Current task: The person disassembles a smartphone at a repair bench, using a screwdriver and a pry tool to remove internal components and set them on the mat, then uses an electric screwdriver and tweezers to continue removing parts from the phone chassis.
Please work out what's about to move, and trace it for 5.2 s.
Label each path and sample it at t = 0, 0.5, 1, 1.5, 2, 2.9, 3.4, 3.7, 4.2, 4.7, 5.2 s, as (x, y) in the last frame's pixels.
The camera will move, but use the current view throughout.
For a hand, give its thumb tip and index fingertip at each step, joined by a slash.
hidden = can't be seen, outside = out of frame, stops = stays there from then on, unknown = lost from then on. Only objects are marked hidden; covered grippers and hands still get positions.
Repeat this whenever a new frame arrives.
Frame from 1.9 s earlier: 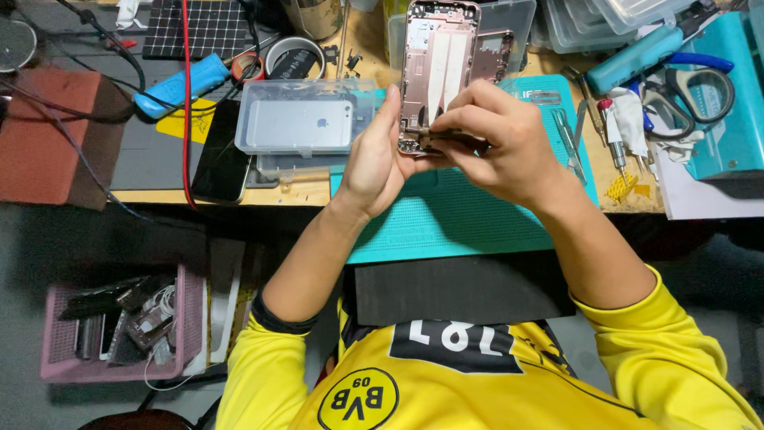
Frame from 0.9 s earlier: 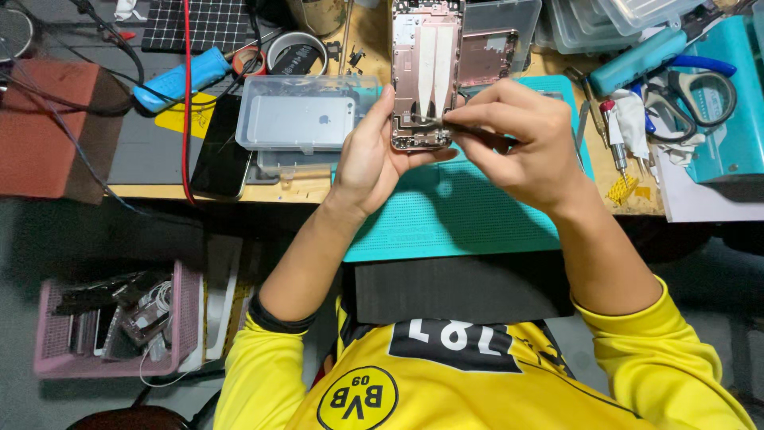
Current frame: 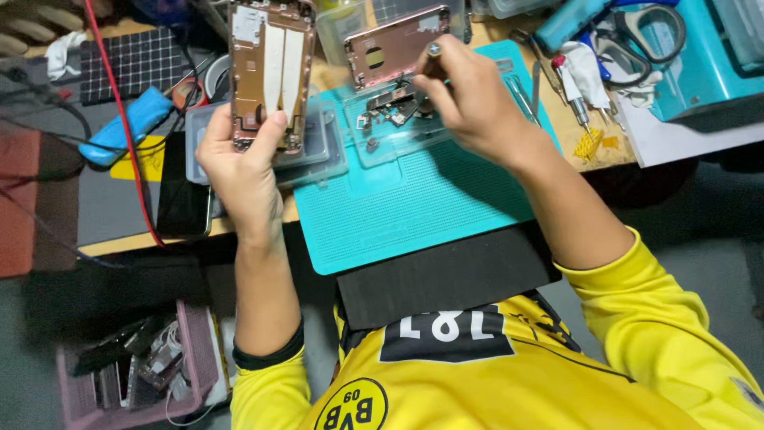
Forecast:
rose-gold phone chassis with white adhesive strips: (271, 74) (331, 89) (404, 120) (414, 121) (409, 125) (415, 125) (418, 127) (417, 126) (418, 125) (413, 124) (410, 125)
brass precision screwdriver: (432, 60) (476, 25) (483, 76) (490, 122) stops
teal squeeze bottle with black nozzle: (573, 18) (573, 18) (573, 18) (597, 8) outside (445, 73) (448, 73) (449, 72) (449, 84) (493, 63) (499, 66)
left hand: (281, 110)/(265, 102) (303, 87)/(300, 80) (399, 91)/(419, 83) (409, 97)/(417, 81) (402, 98)/(409, 81) (410, 100)/(416, 88) (413, 103)/(419, 88) (412, 101)/(417, 88) (413, 106)/(413, 87) (409, 102)/(411, 81) (406, 104)/(406, 80)
right hand: (420, 78)/(432, 72) (453, 55)/(470, 52) (484, 95)/(506, 89) unknown

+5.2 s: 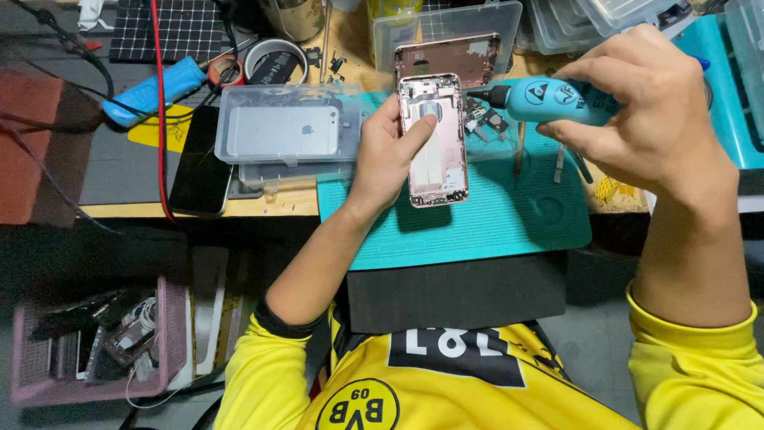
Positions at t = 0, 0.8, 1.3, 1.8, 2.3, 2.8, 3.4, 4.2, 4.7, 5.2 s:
rose-gold phone chassis with white adhesive strips: (433, 140) (420, 142) (418, 146) (421, 146) (421, 152) (428, 149) (424, 139) (433, 147) stops
teal squeeze bottle with black nozzle: (559, 102) (635, 74) (563, 75) (560, 69) stops
flat metal pry tool: (559, 164) (559, 164) (559, 164) (559, 164) (574, 151) (594, 150) (594, 105) (536, 120) (474, 130) (451, 127)
left hand: (434, 119)/(437, 96) (421, 120)/(424, 99) (419, 123)/(424, 102) (422, 124)/(425, 104) (422, 129)/(426, 106) (423, 126)/(427, 100) (428, 124)/(431, 100) (436, 134)/(436, 111) (431, 123)/(433, 95) (427, 127)/(432, 98)
right hand: (553, 126)/(569, 78) (611, 63)/(646, 78) (528, 81)/(555, 60) (562, 139)/(583, 130) (539, 122)/(564, 128) (578, 96)/(587, 105) (500, 103)/(519, 97) (487, 115)/(500, 109) (477, 136)/(477, 125) (466, 152)/(456, 138)

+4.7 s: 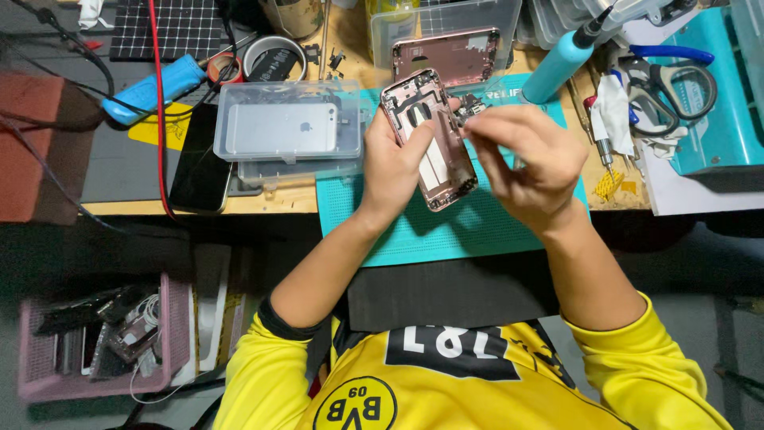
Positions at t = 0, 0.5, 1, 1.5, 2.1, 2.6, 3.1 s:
flat metal pry tool: (461, 124) (445, 121) (449, 127) (451, 126) (501, 122) (487, 111) (478, 114)
left hand: (431, 120)/(433, 92) (427, 124)/(432, 95) (429, 131)/(441, 107) (431, 134)/(437, 108) (433, 124)/(430, 92) (433, 131)/(430, 101) (447, 136)/(443, 111)
right hand: (477, 132)/(477, 122) (466, 148)/(455, 134) (469, 150)/(457, 139) (474, 149)/(458, 137) (506, 117)/(514, 108) (515, 99)/(514, 97) (500, 107)/(501, 102)

